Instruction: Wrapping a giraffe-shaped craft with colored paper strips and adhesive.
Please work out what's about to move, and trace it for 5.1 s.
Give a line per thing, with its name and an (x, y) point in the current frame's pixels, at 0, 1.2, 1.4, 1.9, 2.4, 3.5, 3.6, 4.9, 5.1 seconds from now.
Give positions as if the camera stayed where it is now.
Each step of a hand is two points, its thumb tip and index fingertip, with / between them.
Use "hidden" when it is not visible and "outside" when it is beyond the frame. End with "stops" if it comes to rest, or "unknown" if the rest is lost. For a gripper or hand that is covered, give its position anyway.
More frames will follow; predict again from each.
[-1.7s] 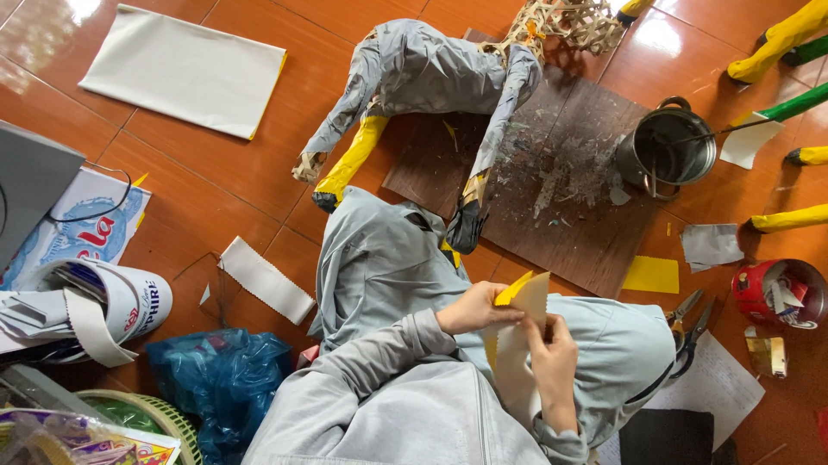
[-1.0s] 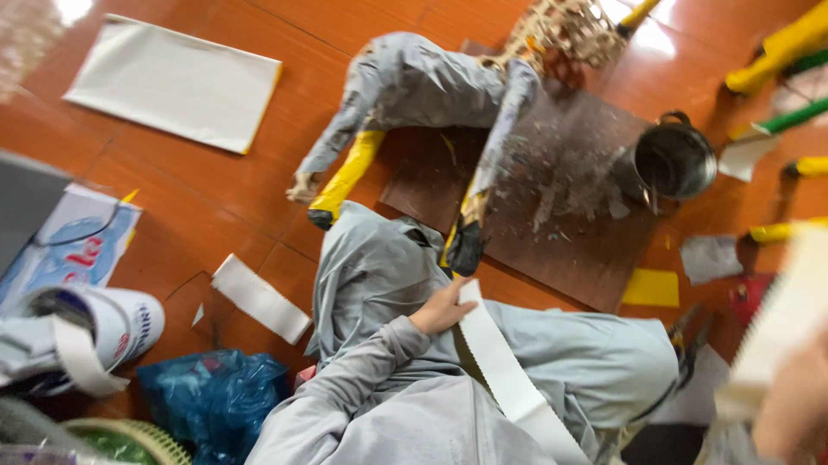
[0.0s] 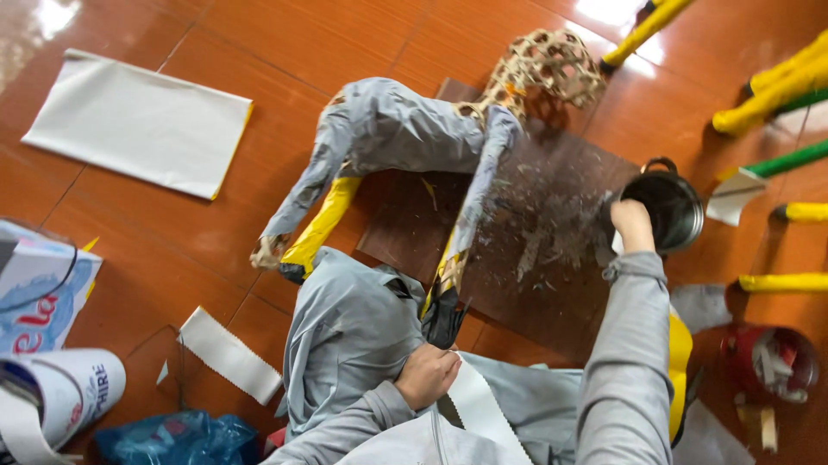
yellow paper strip with white back: (673, 342) (552, 386) (546, 380) (539, 367) (521, 324) (540, 326) (548, 329) (533, 284) (530, 285)
paper-covered giraffe frame: (420, 136) (420, 136) (420, 136) (420, 136) (420, 136) (431, 197) (438, 198) (432, 185) (434, 183)
left hand: (459, 366)/(456, 364) (518, 359)/(528, 356) (507, 346)/(518, 333) (492, 357)/(499, 337) (439, 362)/(448, 362) (487, 333)/(475, 301) (485, 329)/(481, 304) (486, 306)/(479, 276) (482, 311)/(464, 283)
right hand: (616, 204)/(620, 206) (516, 414)/(542, 392) (517, 420)/(521, 405) (534, 380)/(495, 332) (503, 326)/(500, 325) (502, 341)/(495, 327) (495, 337)/(504, 307) (490, 309)/(480, 304) (486, 309)/(476, 310)

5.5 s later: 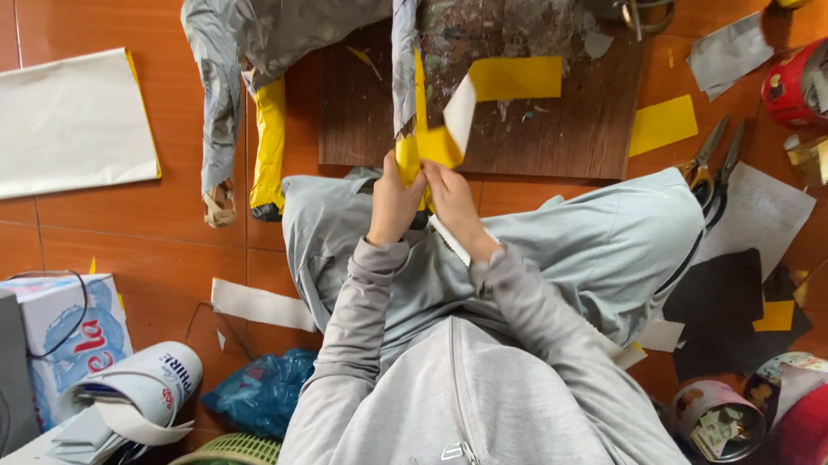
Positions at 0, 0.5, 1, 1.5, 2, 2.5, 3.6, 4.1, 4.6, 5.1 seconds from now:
yellow paper strip with white back: (458, 114) (385, 150) (355, 28) (441, 108) (468, 114) (376, 129) (437, 107) (373, 103) (432, 49) (410, 75)
paper-covered giraffe frame: (317, 26) (312, 30) (314, 28) (309, 35) (315, 30) (314, 17) (315, 12) outside outside outside
left hand: (422, 173)/(398, 151) (426, 178)/(376, 133) (388, 62)/(373, 27) (415, 148)/(396, 124) (414, 156)/(382, 118) (431, 176)/(383, 110) (411, 136)/(387, 102) (406, 149)/(356, 82) (410, 64)/outside (400, 92)/(381, 66)
right hand: (432, 161)/(421, 171) (401, 128)/(390, 134) (409, 134)/(424, 107) (428, 138)/(420, 144) (448, 152)/(437, 164) (400, 103)/(389, 122) (424, 124)/(417, 144) (395, 81)/(378, 99) (414, 82)/(408, 93) (415, 87)/(406, 106)

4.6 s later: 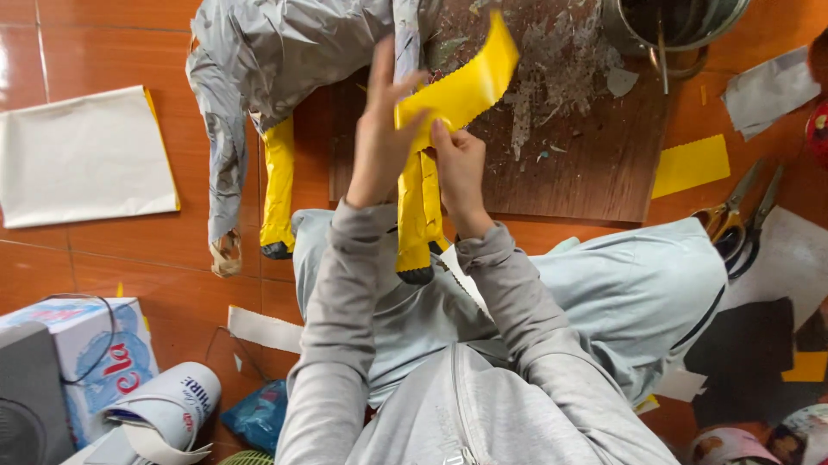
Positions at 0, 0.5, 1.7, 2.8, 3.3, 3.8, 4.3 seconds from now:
yellow paper strip with white back: (455, 97) (430, 116) (406, 110) (412, 101) (426, 107) (414, 105) (423, 120)
paper-covered giraffe frame: (323, 49) (313, 39) (311, 48) (313, 50) (315, 54) (306, 49) (312, 42)
thin wooden glue stick: (662, 54) (662, 54) (622, 67) (662, 74) (793, 47) stops
left hand: (431, 116)/(396, 51) (419, 136)/(400, 107) (403, 93)/(404, 70) (404, 116)/(403, 73) (380, 87)/(400, 72) (420, 111)/(396, 90) (359, 229)/(343, 190)
right hand: (434, 125)/(427, 135) (435, 127)/(425, 146) (615, 126)/(616, 108) (662, 83)/(644, 75) (435, 117)/(431, 114) (438, 106)/(445, 91) (429, 58)/(404, 86)

